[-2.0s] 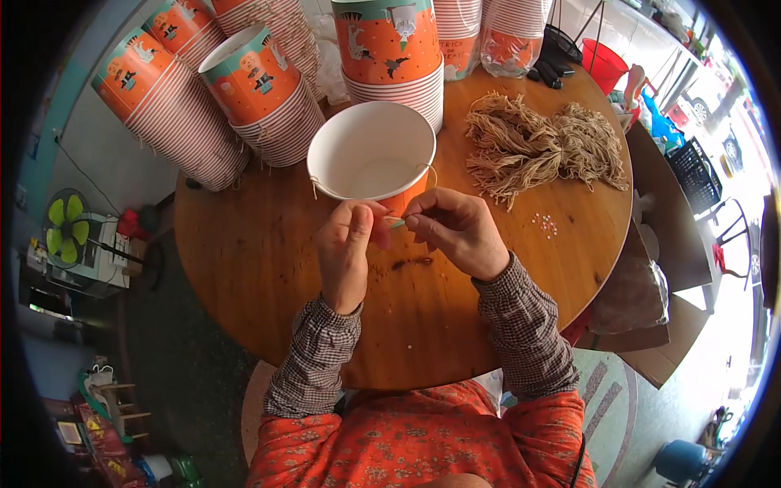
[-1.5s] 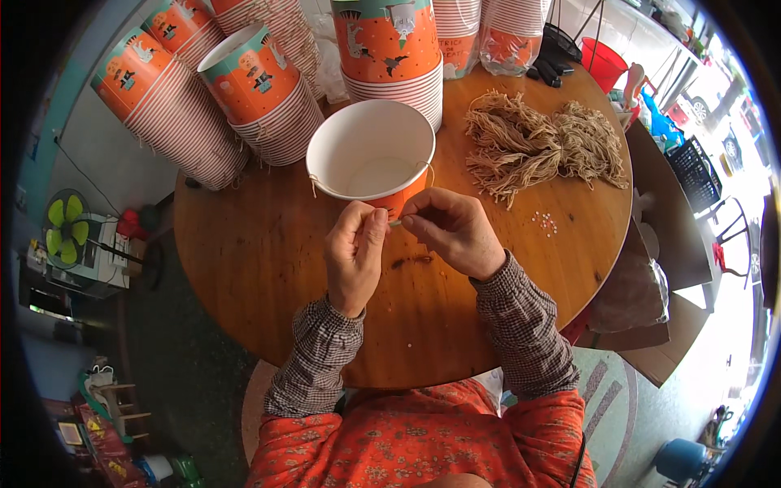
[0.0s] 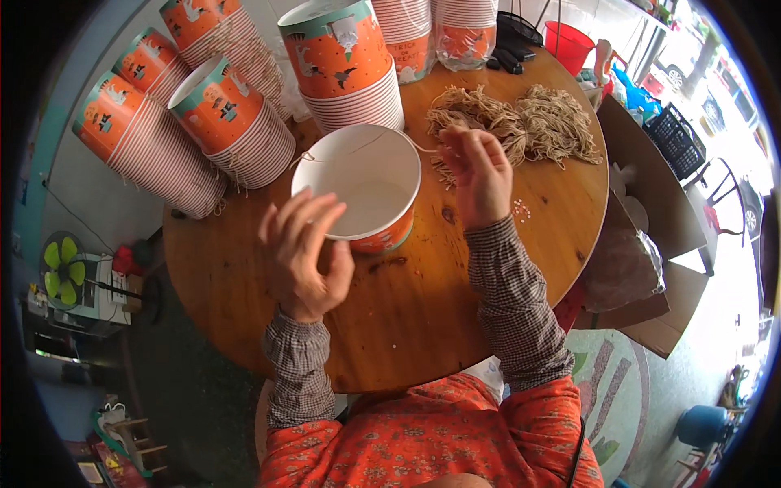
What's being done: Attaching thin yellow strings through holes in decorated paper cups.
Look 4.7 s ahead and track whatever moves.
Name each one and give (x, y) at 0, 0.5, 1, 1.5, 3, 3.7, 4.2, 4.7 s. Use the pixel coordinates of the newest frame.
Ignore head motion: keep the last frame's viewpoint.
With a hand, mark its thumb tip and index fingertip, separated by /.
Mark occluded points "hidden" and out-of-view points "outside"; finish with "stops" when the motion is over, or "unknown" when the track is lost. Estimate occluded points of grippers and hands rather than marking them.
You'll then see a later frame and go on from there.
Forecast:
orange decorated paper cup: (359, 189) (359, 195) (341, 199) (317, 195) (308, 194) (318, 183) (319, 184) (307, 200)
thin yellow string: (372, 142) (395, 166) (376, 168) (361, 207) (352, 207) (291, 149) (291, 151) (249, 209)
left hand: (342, 238)/(339, 203) (309, 221)/(311, 209) (309, 222)/(307, 212) (323, 224)/(316, 212) (324, 229)/(324, 215) (338, 225)/(326, 222) (349, 229)/(339, 224) (332, 230)/(338, 214)
right hand: (473, 135)/(466, 133) (412, 169)/(408, 169) (373, 211)/(378, 205) (376, 216)/(373, 212) (363, 229)/(365, 227) (369, 205)/(362, 207) (367, 207)/(365, 210) (353, 234)/(357, 226)

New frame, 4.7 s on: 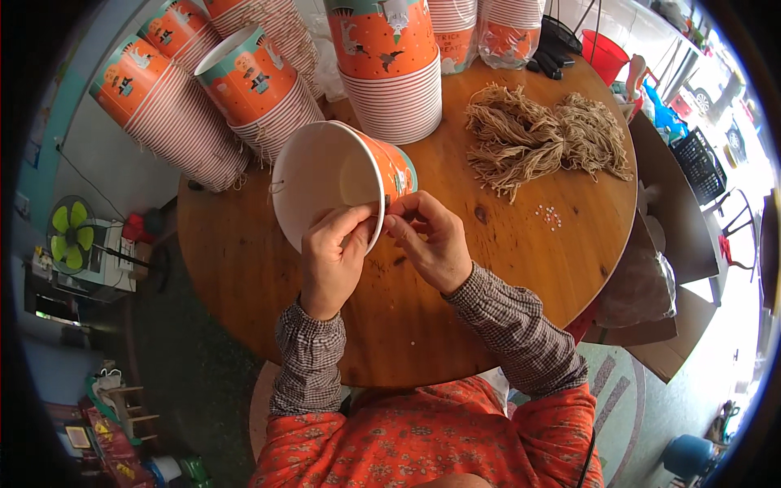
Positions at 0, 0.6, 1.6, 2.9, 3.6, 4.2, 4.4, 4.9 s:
orange decorated paper cup: (342, 183) (319, 202) (374, 182) (374, 168) (372, 161) (371, 175) (375, 191) (372, 190)
thin yellow string: (278, 187) (290, 221) (393, 158) (383, 165) (370, 165) (377, 171) (389, 181) (371, 188)
left hand: (366, 217)/(374, 201) (360, 217)/(363, 213) (391, 212)/(387, 208) (389, 216)/(384, 213) (380, 209)/(373, 208) (379, 207)/(372, 203) (384, 217)/(379, 210) (373, 217)/(371, 217)
right hand: (387, 224)/(391, 216) (375, 247)/(383, 227) (419, 221)/(426, 181) (420, 210)/(422, 200) (432, 186)/(426, 175) (428, 200)/(424, 194) (438, 190)/(436, 188) (418, 235)/(416, 226)

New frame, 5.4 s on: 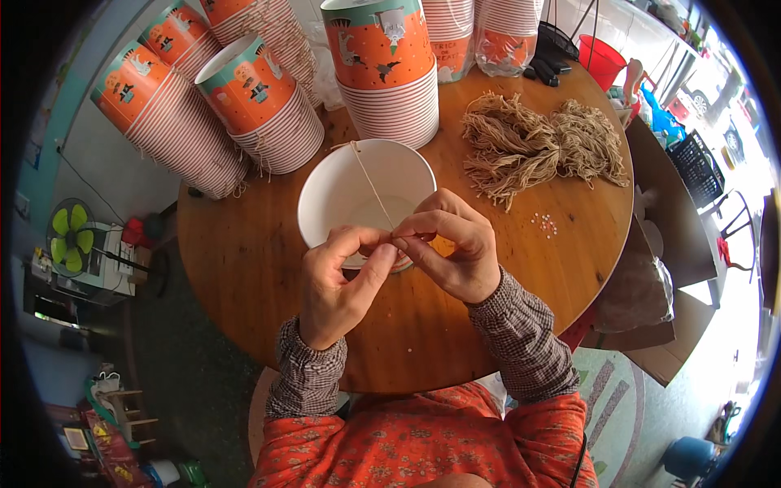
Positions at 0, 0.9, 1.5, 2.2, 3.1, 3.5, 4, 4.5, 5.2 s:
orange decorated paper cup: (369, 201) (361, 202) (368, 200) (366, 203) (367, 202) (352, 200) (362, 200) stops
thin yellow string: (375, 192) (362, 191) (365, 194) (370, 197) (369, 195) (351, 198) (362, 194) (368, 194) (376, 199)
left hand: (386, 247)/(387, 242) (381, 244)/(388, 241) (373, 238)/(379, 242) (374, 237)/(372, 233) (377, 245)/(379, 242) (364, 237)/(374, 235) (370, 236)/(378, 232) (371, 237)/(370, 231) (380, 247)/(375, 248)
right hand: (404, 246)/(400, 234) (400, 253)/(398, 242) (400, 250)/(390, 228) (398, 250)/(402, 238) (400, 243)/(401, 230) (397, 248)/(401, 230) (397, 251)/(400, 232) (402, 232)/(405, 218) (408, 221)/(409, 216)

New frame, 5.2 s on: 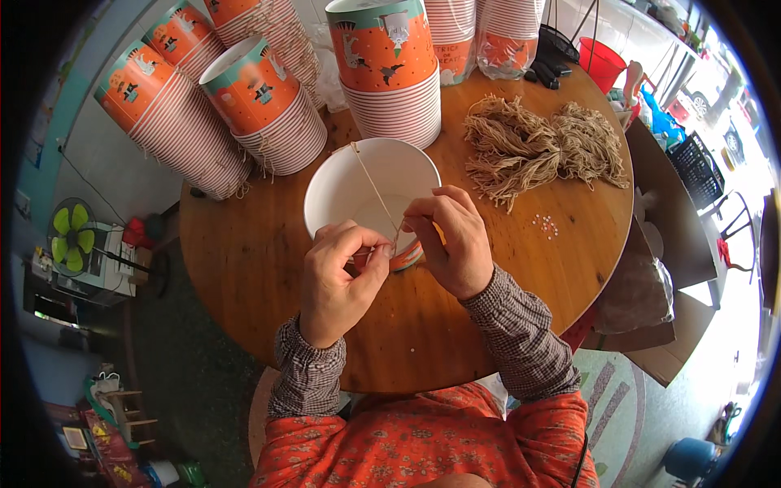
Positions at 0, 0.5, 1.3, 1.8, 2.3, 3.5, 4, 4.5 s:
orange decorated paper cup: (372, 200) (383, 196) (395, 200) (421, 208) (422, 208) (402, 195) (378, 177) (352, 178)
thin yellow string: (381, 199) (399, 195) (424, 192) (433, 207) (435, 203) (381, 212) (411, 170) (357, 204)
left hand: (384, 247)/(380, 247) (393, 249)/(389, 245) (383, 249)/(380, 249) (388, 237)/(385, 235) (381, 224)/(378, 220) (366, 240)/(361, 232) (381, 238)/(378, 232) (321, 209)/(313, 203)
right hand: (412, 221)/(413, 216) (418, 221)/(420, 216) (415, 230)/(420, 224) (470, 185)/(476, 179) (477, 187)/(478, 172) (396, 214)/(391, 202) (422, 179)/(422, 170) (403, 221)/(401, 201)

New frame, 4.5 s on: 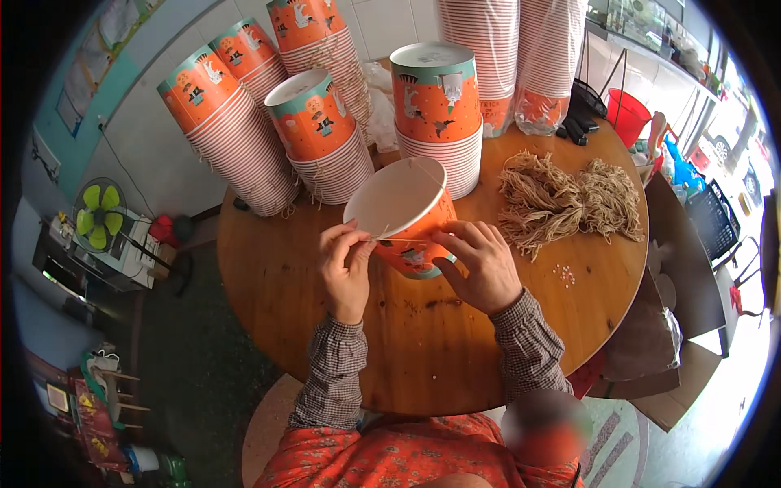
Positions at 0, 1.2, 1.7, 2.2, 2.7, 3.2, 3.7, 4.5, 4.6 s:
orange decorated paper cup: (404, 217) (366, 146) (305, 86) (308, 85) (314, 111) stops
left hand: (372, 241)/(366, 234) (296, 186)/(295, 175) (278, 127)/(284, 131) (294, 78)/(264, 58) (290, 93)/(276, 94) (353, 188)/(341, 163) (436, 279)/(436, 265) stops
right hand: (444, 260)/(444, 243) (486, 225)/(481, 211) (471, 232)/(466, 219) (463, 239)/(458, 225) (456, 244)/(452, 232) (505, 217)/(505, 213) (530, 209)/(533, 207) stops

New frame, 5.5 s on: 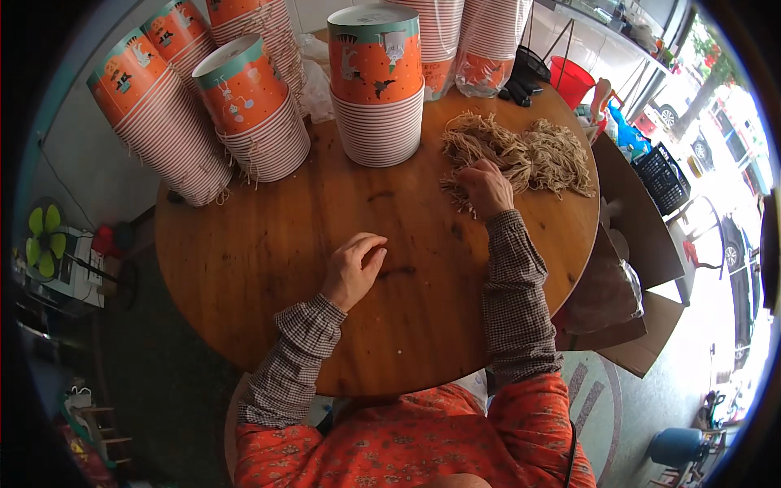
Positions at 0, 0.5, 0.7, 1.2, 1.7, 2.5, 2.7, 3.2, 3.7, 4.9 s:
thin yellow string: hidden (447, 192) (433, 200) (422, 202) (422, 203) (441, 211) (443, 210) hidden hidden hidden
orange decorated paper cup: (376, 55) (376, 55) (376, 55) (376, 55) (376, 55) (380, 52) (381, 38) (383, 49) (382, 56) (274, 27)
left hand: (383, 249)/(383, 239) (367, 238)/(367, 237) (356, 231)/(361, 236) (338, 223)/(346, 231) (337, 219)/(342, 228) (369, 28)/(358, 20) (367, 7)/(355, 1) (367, 21)/(361, 18) (368, 32)/(359, 29) outside/(198, 3)
right hand: (464, 180)/(463, 177) (388, 214)/(389, 209) (367, 231)/(367, 224) (366, 236)/(363, 211) (367, 234)/(359, 211) (380, 218)/(379, 214) (386, 209)/(385, 204) (396, 134)/(397, 128) (390, 138)/(384, 128) (407, 138)/(406, 138)

